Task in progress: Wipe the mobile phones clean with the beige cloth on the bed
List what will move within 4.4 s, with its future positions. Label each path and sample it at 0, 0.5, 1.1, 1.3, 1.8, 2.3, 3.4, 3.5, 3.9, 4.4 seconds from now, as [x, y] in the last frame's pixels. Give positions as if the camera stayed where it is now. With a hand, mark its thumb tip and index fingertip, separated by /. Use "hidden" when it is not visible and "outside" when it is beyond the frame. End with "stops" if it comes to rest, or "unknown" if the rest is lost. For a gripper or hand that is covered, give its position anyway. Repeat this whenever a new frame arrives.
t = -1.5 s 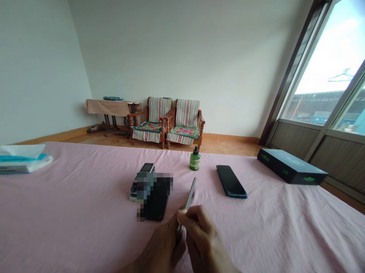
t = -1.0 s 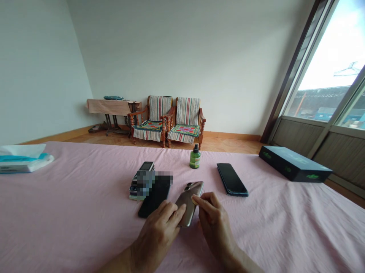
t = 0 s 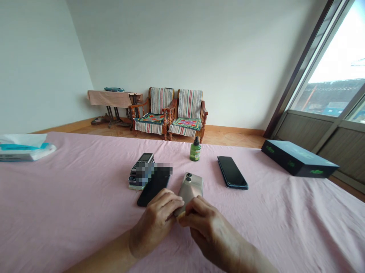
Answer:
gold smartphone: [190, 196] [191, 197] [190, 197] [191, 200] [190, 203] [189, 205] [191, 203] stops
small beige cloth: [181, 216] [188, 220] [192, 225] [194, 226] [194, 208] [192, 185] [190, 184] [184, 183] [182, 178] [190, 180]
left hand: [179, 208]/[188, 206] [182, 211]/[188, 210] [181, 211]/[189, 213] [180, 216]/[187, 220] [185, 239]/[189, 215] [185, 239]/[191, 227] [189, 231]/[187, 225] [188, 229]/[186, 225] [183, 231]/[186, 224] [182, 234]/[188, 224]
right hand: [198, 225]/[182, 235] [200, 226]/[188, 242] [204, 232]/[191, 248] [210, 231]/[193, 241] [203, 215]/[189, 218] [198, 187]/[188, 190] [195, 184]/[187, 188] [192, 186]/[183, 189] [189, 186]/[180, 189] [195, 181]/[186, 183]

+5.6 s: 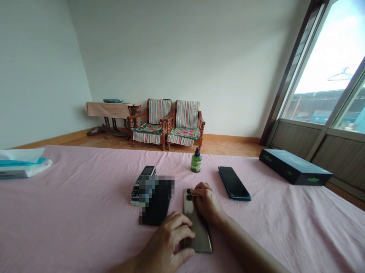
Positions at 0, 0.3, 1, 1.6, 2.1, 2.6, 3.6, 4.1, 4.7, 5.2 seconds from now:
small beige cloth: [194, 195] [188, 201] [187, 235] [196, 233] [201, 239] [197, 191] [197, 191] [193, 226] [206, 223] [210, 219]
left hand: [190, 255]/[197, 241] [186, 255]/[188, 241] [183, 251]/[191, 215] [186, 257]/[192, 210] [187, 256]/[194, 224] [188, 255]/[194, 223] [186, 253]/[191, 222] [186, 251]/[190, 215] [188, 254]/[192, 221] [193, 260]/[198, 229]
right hand: [199, 195]/[189, 198] [195, 204]/[184, 210] [195, 238]/[183, 247] [208, 235]/[198, 244] [212, 242]/[203, 252] [203, 192]/[194, 194] [202, 193]/[193, 192] [205, 234]/[190, 236] [217, 232]/[203, 235] [219, 223]/[206, 226]

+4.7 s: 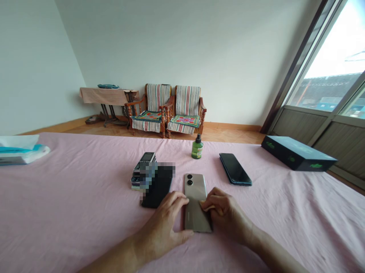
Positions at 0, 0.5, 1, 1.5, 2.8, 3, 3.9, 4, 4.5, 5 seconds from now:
gold smartphone: [197, 202] [202, 203] [204, 202] [204, 201] [207, 202] [207, 202] [198, 196] [196, 196] [200, 198] [200, 203]
small beige cloth: [206, 206] [210, 203] [216, 215] [207, 214] [232, 210] [228, 210] [209, 207] [207, 213] [206, 210] [210, 200]
left hand: [188, 234]/[192, 205] [193, 239]/[198, 213] [197, 243]/[210, 236] [192, 235]/[210, 229] [192, 231]/[208, 220] [192, 235]/[206, 218] [193, 216]/[192, 194] [188, 210]/[188, 191] [186, 212]/[188, 190] [185, 211]/[186, 187]
right hand: [217, 214]/[203, 217] [219, 207]/[206, 209] [229, 218]/[215, 224] [225, 221]/[205, 225] [220, 201]/[216, 200] [217, 200]/[214, 203] [204, 209]/[202, 210] [203, 215]/[200, 215] [208, 215]/[199, 216] [215, 204]/[207, 206]

